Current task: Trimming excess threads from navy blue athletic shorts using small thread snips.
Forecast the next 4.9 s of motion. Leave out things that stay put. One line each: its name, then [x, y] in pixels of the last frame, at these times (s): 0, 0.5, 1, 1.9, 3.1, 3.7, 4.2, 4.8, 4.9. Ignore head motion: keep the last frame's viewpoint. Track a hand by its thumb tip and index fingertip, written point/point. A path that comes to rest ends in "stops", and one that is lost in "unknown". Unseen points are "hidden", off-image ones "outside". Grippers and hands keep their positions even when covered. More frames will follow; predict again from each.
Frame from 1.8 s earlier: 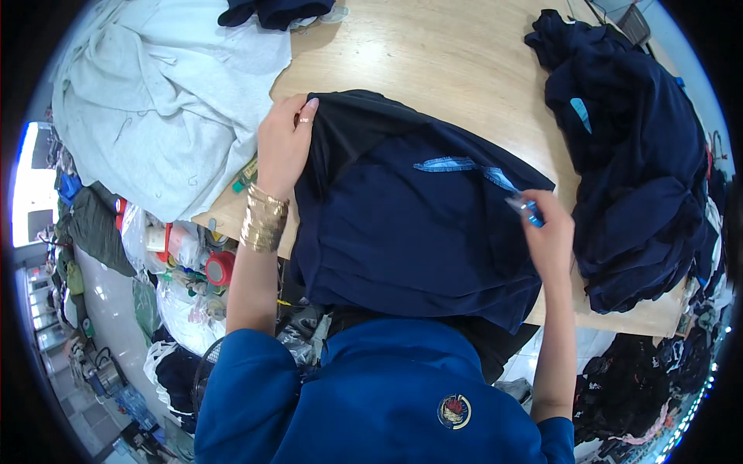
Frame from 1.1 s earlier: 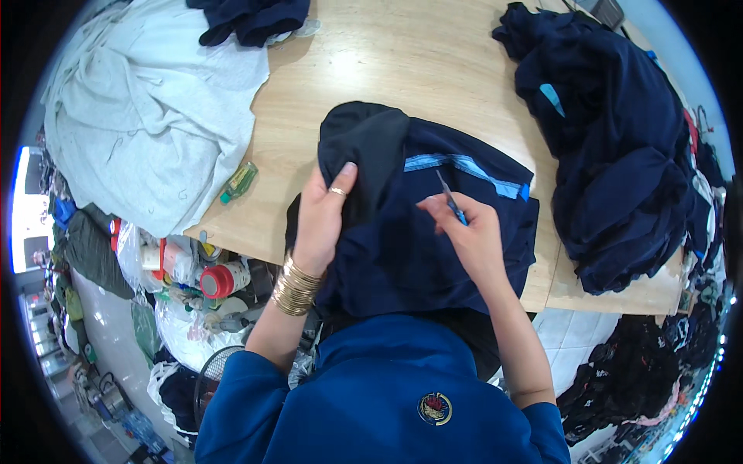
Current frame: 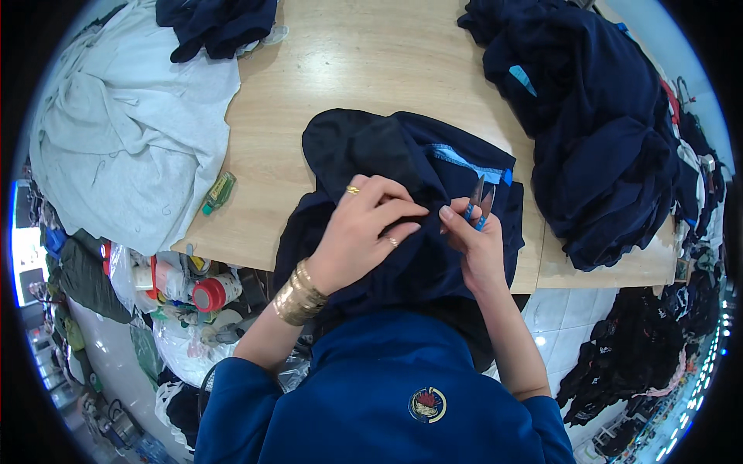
navy athletic shorts with blue trim: [404, 215] [409, 218] [409, 216] [407, 219] [402, 228] [407, 235] [416, 182] [409, 225] [440, 211]
blue thread snips: [478, 205] [467, 216] [448, 235] [509, 224] [573, 223] [456, 157] [614, 121] [519, 189] [519, 189]
left hand: [409, 227]/[415, 213] [396, 211]/[398, 211] [390, 216]/[396, 223] [285, 215]/[293, 224] [318, 198]/[316, 157] [386, 166]/[400, 155] [285, 38]/[329, 37] [475, 180]/[480, 157] [555, 306]/[558, 257]
right hand: [446, 210]/[446, 212] [441, 219]/[443, 226] [439, 242]/[457, 231] [496, 231]/[513, 221] [553, 217]/[546, 214] [418, 178]/[431, 150] [567, 130]/[571, 125] [483, 191]/[482, 162] [455, 213]/[454, 178]

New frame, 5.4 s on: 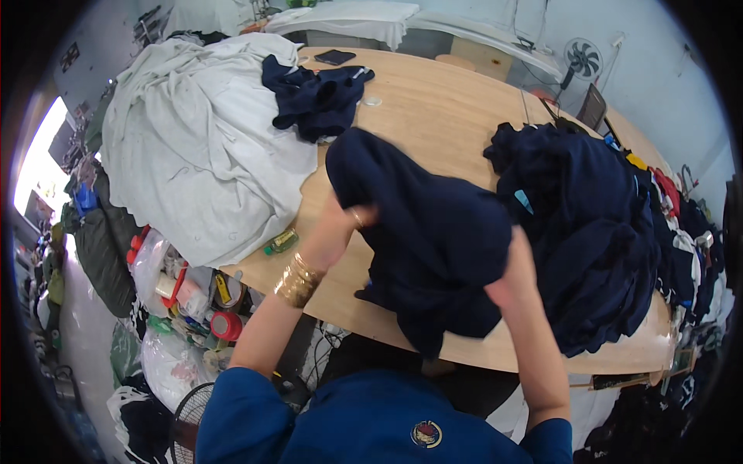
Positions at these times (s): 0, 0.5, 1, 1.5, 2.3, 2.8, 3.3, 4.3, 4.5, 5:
navy athletic shorts with blue trim: [427, 238] [402, 223] [417, 228] [442, 143] [434, 179] [446, 168] [430, 225] [296, 122] stops
small green bottle: [281, 241] [281, 241] [281, 241] [281, 241] [281, 241] [281, 241] [281, 241] [281, 241] [289, 235] [200, 290]
left hand: [373, 204]/[379, 175] [334, 175]/[347, 172] [530, 228]/[507, 212] [364, 65]/[383, 66] [374, 108]/[368, 111] [368, 227]/[369, 191] [417, 175]/[415, 143] [285, 188]/[284, 182] [300, 252]/[295, 231] [210, 281]/[204, 282]
right hand: [503, 216]/[478, 201] [528, 182]/[534, 164] [428, 169]/[412, 162] [558, 123]/[577, 94] [572, 107]/[549, 97] [574, 42]/[553, 31] [511, 93]/[494, 88] [543, 195]/[535, 171] [523, 198]/[514, 180] [480, 210]/[474, 201]

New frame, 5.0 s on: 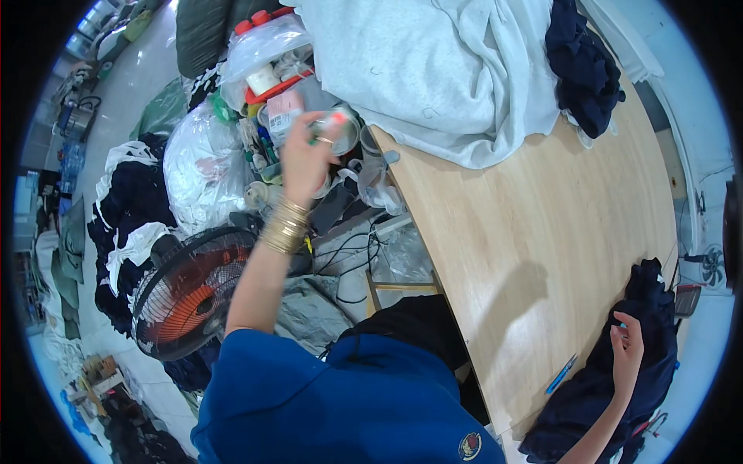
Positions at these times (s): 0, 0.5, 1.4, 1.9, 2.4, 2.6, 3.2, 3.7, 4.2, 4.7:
left hand: [340, 131]/[327, 122] [297, 136]/[287, 125] [292, 128]/[283, 121] [291, 132]/[283, 127] [296, 133]/[290, 127] [293, 134]/[286, 128] [297, 136]/[292, 127] [296, 136]/[293, 126] [296, 140]/[289, 133] [282, 131]/[282, 129]
right hand: [616, 327]/[619, 315] [592, 359]/[594, 349] [562, 400]/[563, 394] [560, 397]/[562, 389] [557, 398]/[558, 391] [557, 398]/[558, 391] [549, 404]/[550, 398] [544, 407]/[545, 402] [537, 411]/[537, 406] [534, 409]/[535, 405]

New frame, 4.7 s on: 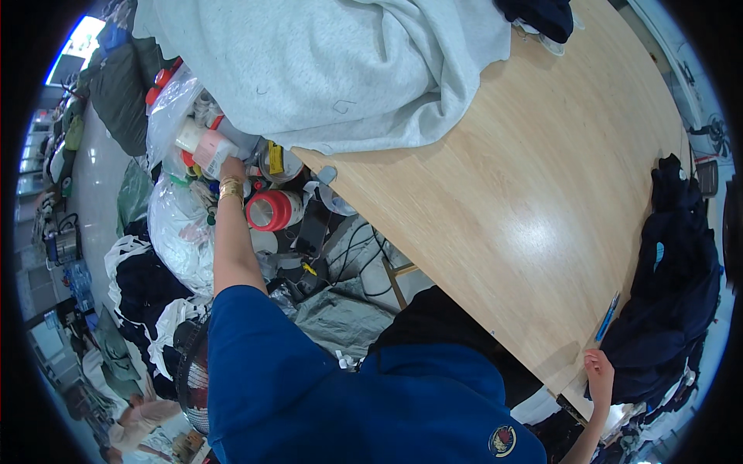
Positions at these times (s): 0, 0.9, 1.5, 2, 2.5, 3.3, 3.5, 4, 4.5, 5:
blue thread snips: [607, 318] [607, 318] [607, 318] [563, 391] [631, 387] hidden hidden [582, 356] [568, 374] [550, 354]
navy athletic shorts with blue trim and white logo: hidden hidden [653, 291] [653, 291] [641, 320] [644, 250] [703, 207] [590, 247] [588, 265] [587, 268]
left hand: [238, 169]/[237, 167] [211, 163]/[207, 153] [472, 161]/[469, 118] [652, 373]/[663, 362] [671, 346]/[695, 333] unknown
right hand: [587, 359]/[587, 353] [584, 351]/[585, 346] [589, 326]/[601, 321] [555, 387]/[554, 377] [629, 376]/[625, 381] [699, 365]/[706, 354] unknown

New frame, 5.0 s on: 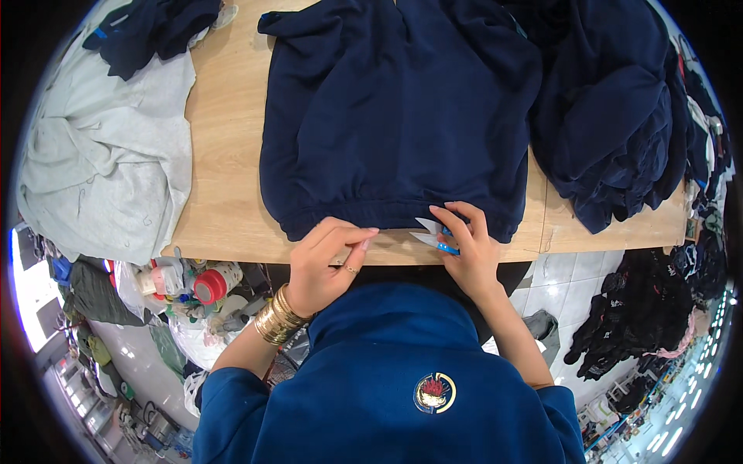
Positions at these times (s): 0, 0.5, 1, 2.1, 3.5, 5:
blue thread snips: [438, 238] [492, 219] [538, 184] [521, 187] [518, 167] [581, 171]
navy athletic shorts with blue trim and white logo: [397, 122] [400, 112] [405, 138] [396, 135] [386, 131] [373, 154]
left hand: [363, 240]/[370, 231] [383, 212]/[393, 169] [375, 189]/[379, 183] [226, 145]/[245, 134] [246, 154]/[249, 117] [201, 151]/[200, 138]
right hand: [439, 233]/[437, 209] [467, 216]/[469, 206] [511, 193]/[504, 186] [508, 209]/[508, 190] [506, 178]/[499, 179] [556, 182]/[558, 184]

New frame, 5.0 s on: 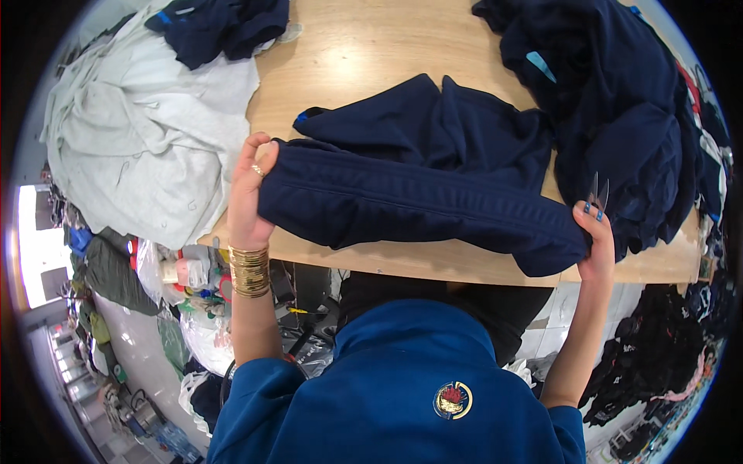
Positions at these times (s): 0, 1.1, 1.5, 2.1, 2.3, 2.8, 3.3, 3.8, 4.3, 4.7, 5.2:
blue thread snips: [597, 200] [472, 220] [504, 164] [502, 180] [500, 184] [508, 194] [514, 200] [563, 220] [552, 239] [551, 244] [514, 296]
navy athletic shorts with blue trim and white logo: [424, 174] [383, 127] [383, 131] [384, 137] [384, 143] [389, 145] [388, 150] [375, 163] stops
left hand: [270, 147]/[269, 136] [285, 181]/[276, 146] [292, 148]/[295, 162] [296, 171]/[295, 165] [356, 231]/[364, 237] [406, 211]/[428, 211] [364, 190]/[376, 179] [321, 230]/[321, 245] [402, 376]/[426, 375] [415, 331]/[438, 313] [401, 351]/[399, 344]
right hand: [576, 211]/[577, 213] [458, 219]/[466, 200] [482, 167]/[480, 180] [486, 172]/[492, 192] [484, 177]/[491, 194] [489, 189]/[491, 202] [501, 197]/[501, 201] [547, 219]/[542, 226] [544, 239]/[536, 240] [540, 243]/[537, 244] [494, 305]/[489, 299]

